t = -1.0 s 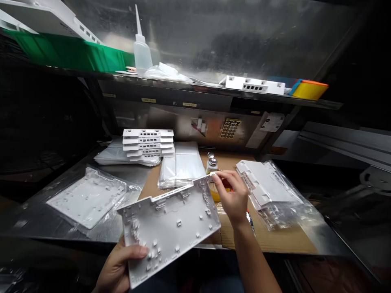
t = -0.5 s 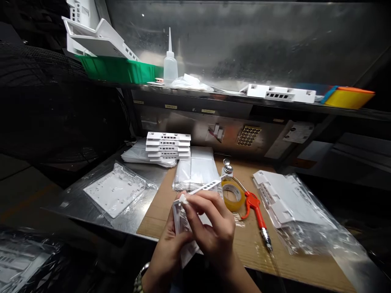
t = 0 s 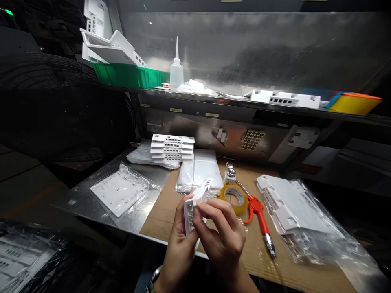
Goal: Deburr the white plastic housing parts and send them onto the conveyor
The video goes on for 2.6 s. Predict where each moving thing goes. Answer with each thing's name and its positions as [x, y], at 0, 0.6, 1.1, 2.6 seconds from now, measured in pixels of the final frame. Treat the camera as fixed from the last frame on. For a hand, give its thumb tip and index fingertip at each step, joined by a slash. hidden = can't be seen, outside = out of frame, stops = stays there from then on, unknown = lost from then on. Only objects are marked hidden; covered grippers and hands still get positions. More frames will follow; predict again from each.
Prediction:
white plastic housing: [195, 208] [196, 195] stops
small white wipe: [195, 202] [203, 203] [214, 201] [213, 201]
left hand: [201, 218]/[187, 194] [199, 218]/[193, 198] [198, 216]/[193, 197] [200, 217]/[195, 200]
right hand: [198, 211]/[196, 206] [205, 212]/[204, 207] [219, 206]/[220, 202] [216, 206]/[217, 202]

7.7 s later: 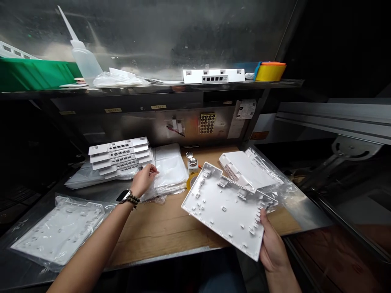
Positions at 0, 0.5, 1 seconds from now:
white plastic housing: [227, 209] [151, 213] hidden
left hand: [162, 173]/[156, 172] [172, 181]/[168, 182] [159, 172]/[162, 168]
right hand: [258, 208]/[247, 203] [183, 187]/[176, 191] unknown

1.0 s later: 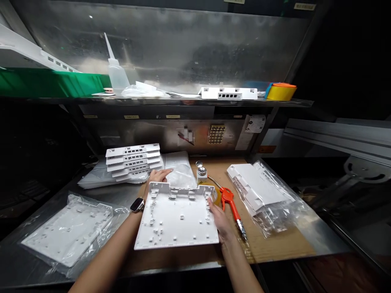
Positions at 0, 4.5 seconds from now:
left hand: [170, 179]/[173, 175] [268, 206]/[268, 177]

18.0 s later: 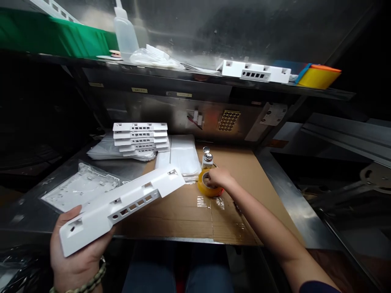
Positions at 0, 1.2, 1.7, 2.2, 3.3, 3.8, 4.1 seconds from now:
white plastic housing: hidden hidden [140, 216] [140, 216] [151, 212] [155, 210] [156, 212]
small white wipe: hidden [214, 156] [172, 210] [161, 224] [156, 230] [123, 259] [127, 252]
right hand: [205, 179]/[208, 178] [212, 159]/[212, 158] [174, 217]/[171, 212] [169, 227]/[165, 221] [160, 238]/[155, 235] [133, 267]/[124, 262] [133, 261]/[125, 256]

